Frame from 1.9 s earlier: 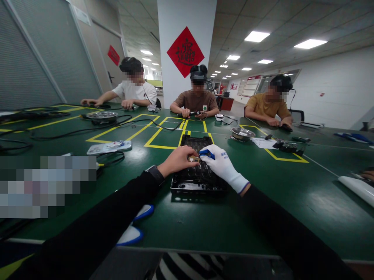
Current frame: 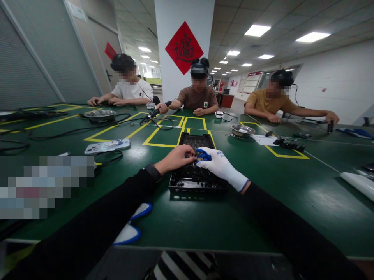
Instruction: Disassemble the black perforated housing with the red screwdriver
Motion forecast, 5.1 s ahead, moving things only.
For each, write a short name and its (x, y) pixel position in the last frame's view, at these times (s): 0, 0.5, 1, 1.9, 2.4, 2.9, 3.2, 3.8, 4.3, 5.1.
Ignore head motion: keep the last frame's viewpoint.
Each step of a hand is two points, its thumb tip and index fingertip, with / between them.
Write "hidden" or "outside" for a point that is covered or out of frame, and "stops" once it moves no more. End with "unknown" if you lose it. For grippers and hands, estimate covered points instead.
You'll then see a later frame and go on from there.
small brass-colored metal component: (198, 157) (198, 156) (198, 156) (196, 156) (196, 158) (197, 158) (194, 160) (197, 160) (187, 177) (186, 183)
left hand: (196, 158)/(195, 157) (196, 151)/(197, 152) (196, 153)/(197, 151) (194, 156)/(194, 156) (197, 158)/(195, 158) (198, 159)/(197, 157) (197, 167)/(197, 160) (198, 160)/(198, 156) (189, 150)/(189, 142) (187, 153)/(188, 148)
right hand: (199, 164)/(197, 150) (200, 161)/(200, 147) (200, 161)/(199, 146) (200, 159)/(198, 146) (199, 159)/(196, 153) (203, 155)/(200, 152) (203, 155)/(201, 152) (203, 155)/(201, 155) (196, 173)/(193, 172) (195, 178)/(192, 178)

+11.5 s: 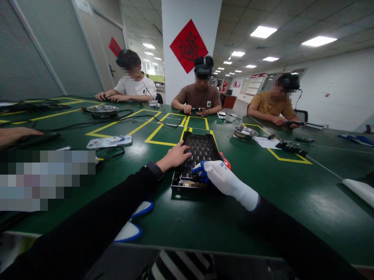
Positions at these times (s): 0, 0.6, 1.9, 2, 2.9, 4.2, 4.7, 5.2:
left hand: (191, 154)/(189, 149) (192, 151)/(189, 147) (181, 146)/(182, 145) (181, 145)/(182, 144) (181, 145)/(182, 144) (171, 125)/(173, 123) (171, 128)/(171, 126) (181, 136)/(182, 133)
right hand: (206, 164)/(196, 173) (216, 153)/(202, 156) (198, 150)/(196, 150) (202, 149)/(199, 148) (202, 156)/(203, 154) (227, 158)/(219, 154) stops

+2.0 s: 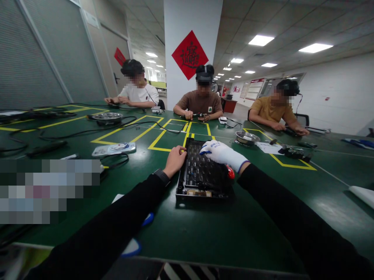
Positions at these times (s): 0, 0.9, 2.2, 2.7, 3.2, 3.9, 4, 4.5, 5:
left hand: (184, 153)/(186, 152) (184, 153)/(185, 151) (175, 133)/(176, 131) (175, 136)/(175, 133) (184, 144)/(186, 141) (190, 155)/(192, 148) (191, 156)/(195, 152) (194, 158)/(198, 158) (199, 160)/(199, 159)
right hand: (206, 157)/(202, 156) (206, 163)/(206, 162) (230, 165)/(222, 161) (231, 165)/(225, 163) (230, 165)/(224, 162) (225, 160)/(222, 153) (211, 166)/(206, 161) (201, 158)/(198, 158) (203, 157)/(201, 154)

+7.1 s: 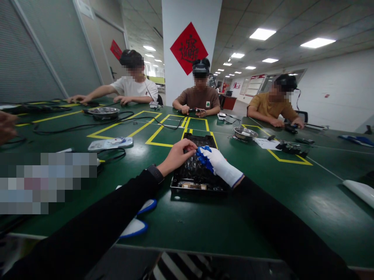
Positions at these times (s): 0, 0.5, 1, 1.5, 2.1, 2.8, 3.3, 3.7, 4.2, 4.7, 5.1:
left hand: (195, 151)/(196, 149) (194, 150)/(195, 149) (194, 150)/(195, 150) (195, 149)/(195, 150) (195, 151)/(194, 152) (194, 148)/(191, 152) (193, 147)/(190, 153) (186, 145)/(182, 154) (188, 148)/(181, 155) stops
right hand: (199, 148)/(202, 152) (205, 144)/(208, 148) (202, 148)/(202, 147) (199, 150)/(198, 150) (200, 151)/(198, 151) (201, 148)/(200, 149) (198, 150)/(198, 154) (187, 173)/(190, 175) (185, 179)/(184, 180) stops

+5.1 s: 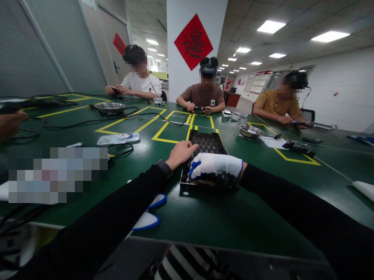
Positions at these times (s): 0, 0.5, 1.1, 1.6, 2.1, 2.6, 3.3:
red and black screwdriver: hidden hidden (237, 170) (267, 135) (221, 125) (217, 134) (216, 133)
left hand: (197, 145)/(190, 153) (196, 145)/(189, 153) (193, 143)/(189, 148) (199, 137)/(198, 146) (208, 161)/(194, 163) (208, 177)/(197, 171) unknown
right hand: (194, 176)/(192, 176) (194, 175)/(193, 175) (238, 165)/(229, 164) (253, 141)/(249, 131) (215, 137)/(208, 139) (201, 148)/(209, 143) (212, 143)/(205, 142)

